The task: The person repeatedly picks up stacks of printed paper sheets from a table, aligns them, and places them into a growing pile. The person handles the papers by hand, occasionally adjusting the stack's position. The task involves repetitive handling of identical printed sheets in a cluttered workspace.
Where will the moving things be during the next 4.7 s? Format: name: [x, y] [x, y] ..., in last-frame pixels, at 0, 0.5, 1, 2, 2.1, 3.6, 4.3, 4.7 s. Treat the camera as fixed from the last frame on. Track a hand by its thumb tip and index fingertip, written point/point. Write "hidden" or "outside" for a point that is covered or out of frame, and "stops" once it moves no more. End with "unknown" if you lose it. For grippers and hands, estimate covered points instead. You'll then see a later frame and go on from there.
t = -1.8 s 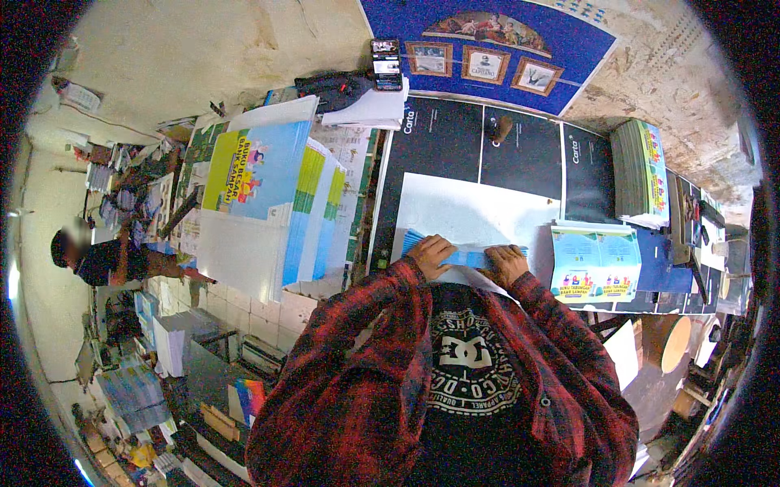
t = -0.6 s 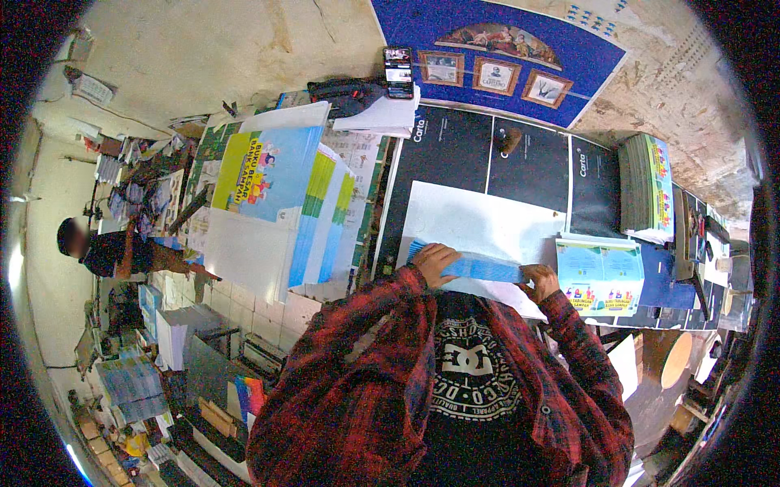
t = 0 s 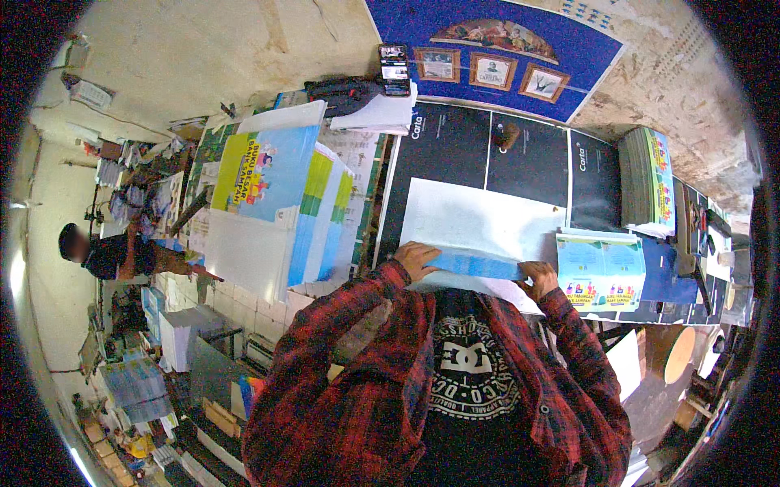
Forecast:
stack of folded blue printed booklets: [470, 263] [469, 259] [468, 259] [471, 255] [472, 256] [613, 203] [518, 141] [508, 132]
brown wooden block: [507, 138] [507, 138] [507, 138] [507, 138] [507, 138] [505, 135] [408, 226] [408, 231]
left hand: [434, 272]/[439, 251] [423, 267]/[428, 243] [414, 264]/[419, 244] [425, 265]/[415, 232] [424, 264]/[416, 234] [511, 150]/[509, 137] [407, 214]/[404, 208] [403, 220]/[396, 213]
right hand: [519, 281]/[523, 266] [520, 276]/[525, 256] [526, 276]/[529, 259] [520, 275]/[532, 240] [522, 276]/[532, 241] [620, 214]/[620, 213] [529, 145]/[523, 153] [512, 129]/[505, 144]

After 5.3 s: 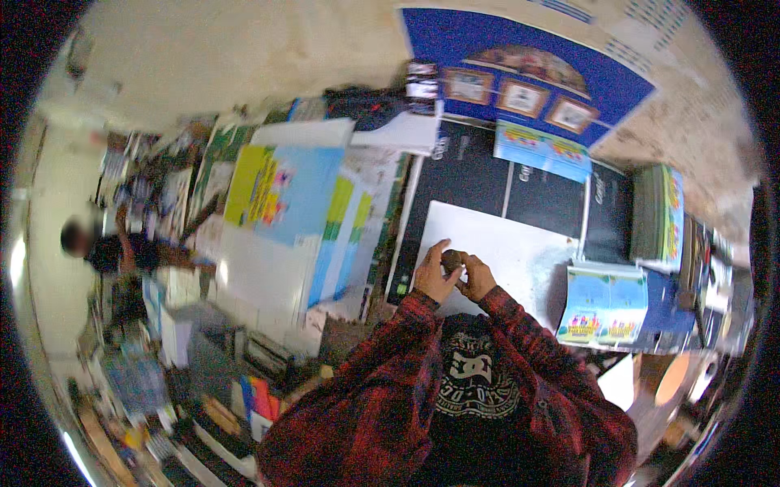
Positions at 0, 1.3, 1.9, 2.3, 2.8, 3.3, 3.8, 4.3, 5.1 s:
brown wooden block: [452, 261] [350, 275] stops
stack of blue printed booklet sheets: [604, 304] [604, 304] [602, 304] [604, 305] [582, 290] [479, 274] [497, 266] [489, 265] [485, 243]
left hand: [457, 268]/[442, 243] [363, 316]/[356, 304] [564, 284]/[558, 285] [563, 287]/[559, 286] [514, 271]/[515, 272] [453, 267]/[444, 258] [466, 275]/[455, 257] [469, 273]/[449, 253] [470, 255]/[455, 253]
right hand: [449, 279]/[452, 253] [545, 277]/[564, 270] [627, 296]/[638, 305] [630, 299]/[636, 311] [615, 301]/[623, 296] [493, 304]/[504, 278] [521, 270]/[524, 255] [514, 273]/[518, 258] [508, 261]/[517, 249]

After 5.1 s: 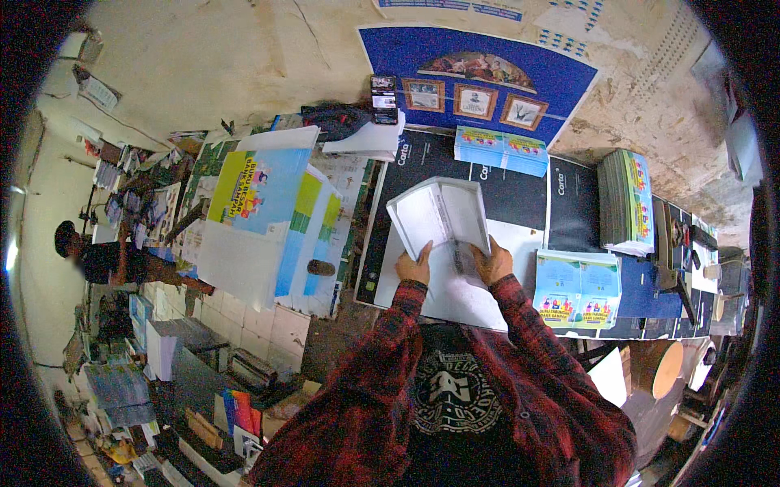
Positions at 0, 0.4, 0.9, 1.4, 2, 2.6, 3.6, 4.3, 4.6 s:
stack of blue printed booklet sheets: [444, 231] [429, 269] [414, 277] [413, 271] [424, 272] [422, 261] [435, 273] [439, 271] [445, 273]
left hand: [431, 245]/[419, 247] [425, 267]/[428, 268] [413, 279]/[410, 284] [415, 273]/[408, 279] [419, 285]/[409, 254] [429, 268]/[425, 262] [422, 271]/[429, 274] [422, 273]/[430, 273] [416, 271]/[424, 271]
right hand: [470, 249]/[479, 239] [422, 309]/[432, 280] [416, 254]/[420, 232] [425, 301]/[430, 278] [437, 289]/[435, 264] [436, 272]/[437, 261] [458, 268]/[460, 273] [453, 272]/[469, 254] [475, 273]/[485, 253]

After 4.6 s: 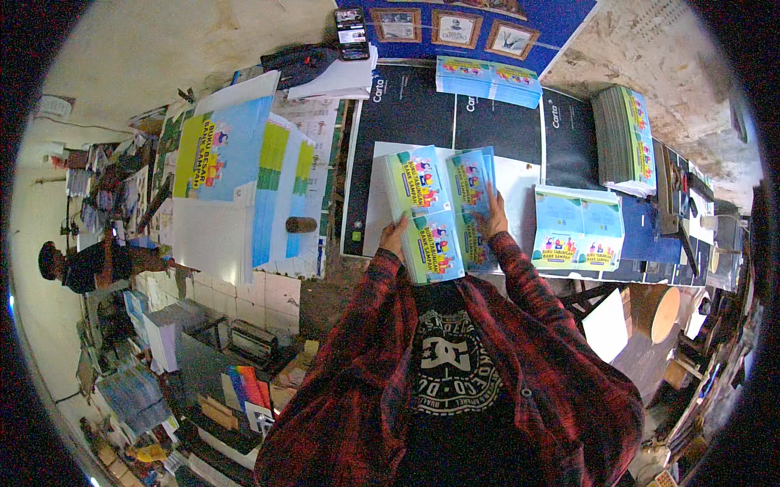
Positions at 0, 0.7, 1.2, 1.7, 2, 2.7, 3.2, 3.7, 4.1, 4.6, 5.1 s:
stack of blue printed booklet sheets: [436, 215] [438, 213] [443, 212] [444, 210] [452, 210] [445, 212] [439, 211] [438, 210] [449, 208] [456, 209] [459, 210]
left hand: [404, 216]/[413, 215] [415, 215]/[423, 215] [413, 212]/[425, 215] [416, 211]/[424, 215] [431, 208]/[439, 213] [425, 213]/[430, 214] [427, 213]/[430, 211] [416, 209]/[423, 209] [425, 202]/[431, 209] [441, 200]/[439, 206] [447, 202]/[446, 202]
right hand: [468, 213]/[477, 191] [459, 211]/[466, 202] [469, 211]/[485, 186] [476, 214]/[491, 191] [468, 209]/[480, 191] [467, 212]/[477, 193] [471, 212]/[477, 198] [479, 212]/[482, 192] [467, 210]/[483, 190] [468, 213]/[477, 203] [466, 219]/[480, 196]

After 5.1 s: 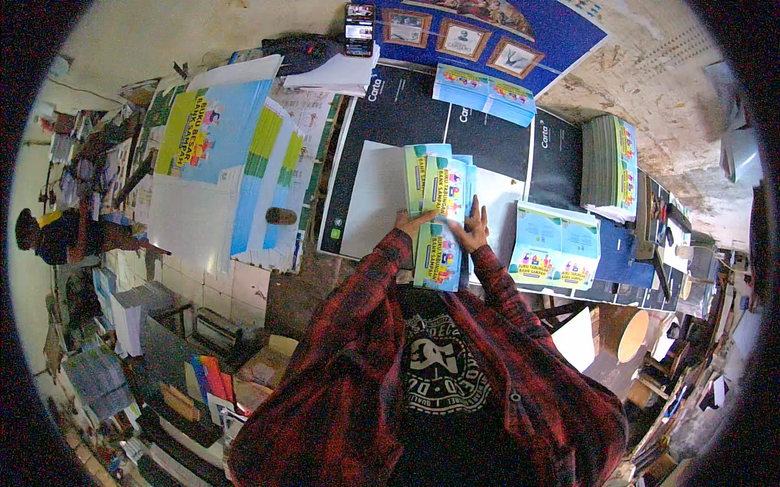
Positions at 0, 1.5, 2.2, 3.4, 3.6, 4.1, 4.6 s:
stack of blue printed booklet sheets: [439, 217] [432, 215] [431, 212] [408, 207] [416, 208] [424, 218] [427, 219]
left hand: [428, 209]/[427, 208] [401, 200]/[403, 205] [396, 199]/[406, 205] [392, 226]/[389, 211] [327, 223]/[307, 218] [402, 229]/[406, 197] [409, 242]/[407, 201]
right hand: [446, 227]/[461, 205] [451, 219]/[478, 196] [466, 215]/[479, 200] [414, 215]/[431, 192] [425, 225]/[425, 195] [442, 237]/[447, 201] [423, 257]/[436, 213]

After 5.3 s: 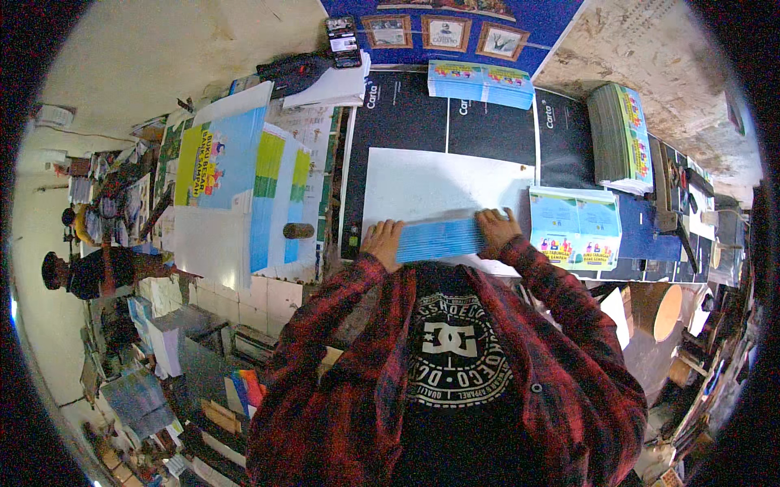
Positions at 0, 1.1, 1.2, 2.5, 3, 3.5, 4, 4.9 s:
left hand: [406, 250]/[403, 221] [386, 253]/[374, 224] [387, 260]/[371, 226] [404, 244]/[401, 223] [405, 243]/[407, 235] [406, 240]/[402, 225] [408, 246]/[405, 232] [408, 248]/[405, 232]
right hand: [478, 247]/[474, 217] [498, 250]/[498, 219] [496, 262]/[499, 220] [431, 245]/[422, 221] [430, 250]/[426, 230] [433, 242]/[433, 220] [444, 242]/[445, 226] [477, 242]/[479, 222]

